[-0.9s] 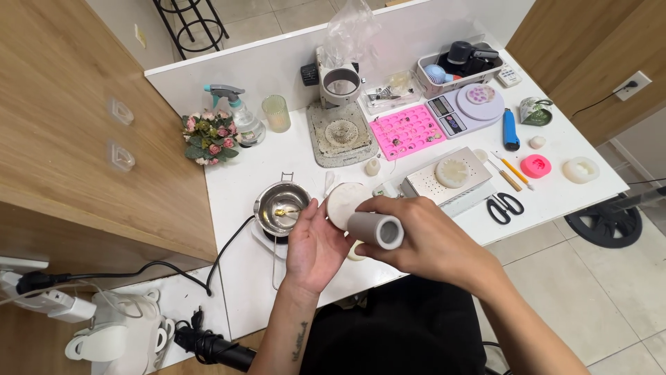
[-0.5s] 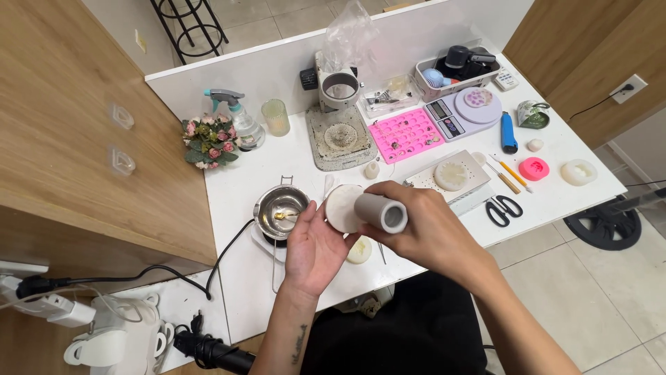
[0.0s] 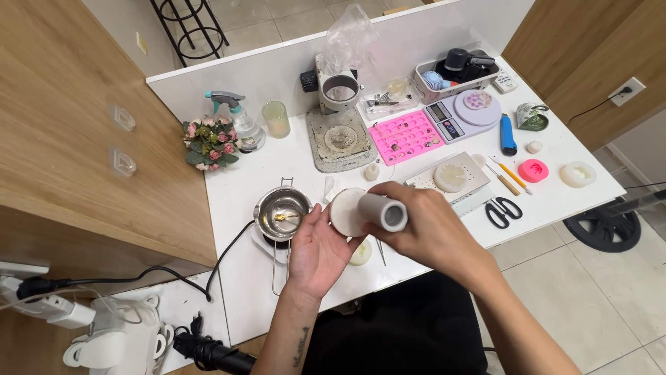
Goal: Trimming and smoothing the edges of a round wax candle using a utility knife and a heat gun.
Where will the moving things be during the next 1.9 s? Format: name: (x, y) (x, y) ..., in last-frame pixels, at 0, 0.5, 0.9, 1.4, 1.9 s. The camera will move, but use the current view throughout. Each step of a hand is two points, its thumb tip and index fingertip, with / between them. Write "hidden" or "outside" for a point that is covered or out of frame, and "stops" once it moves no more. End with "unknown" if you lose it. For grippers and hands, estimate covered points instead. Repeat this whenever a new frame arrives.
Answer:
gray cylindrical heat gun: (382, 213) (385, 209) (380, 230) (387, 213) (375, 231)
right hand: (369, 231)/(372, 195) (376, 230)/(372, 195) (364, 254)/(358, 218) (371, 232)/(370, 193) (359, 257)/(356, 221)

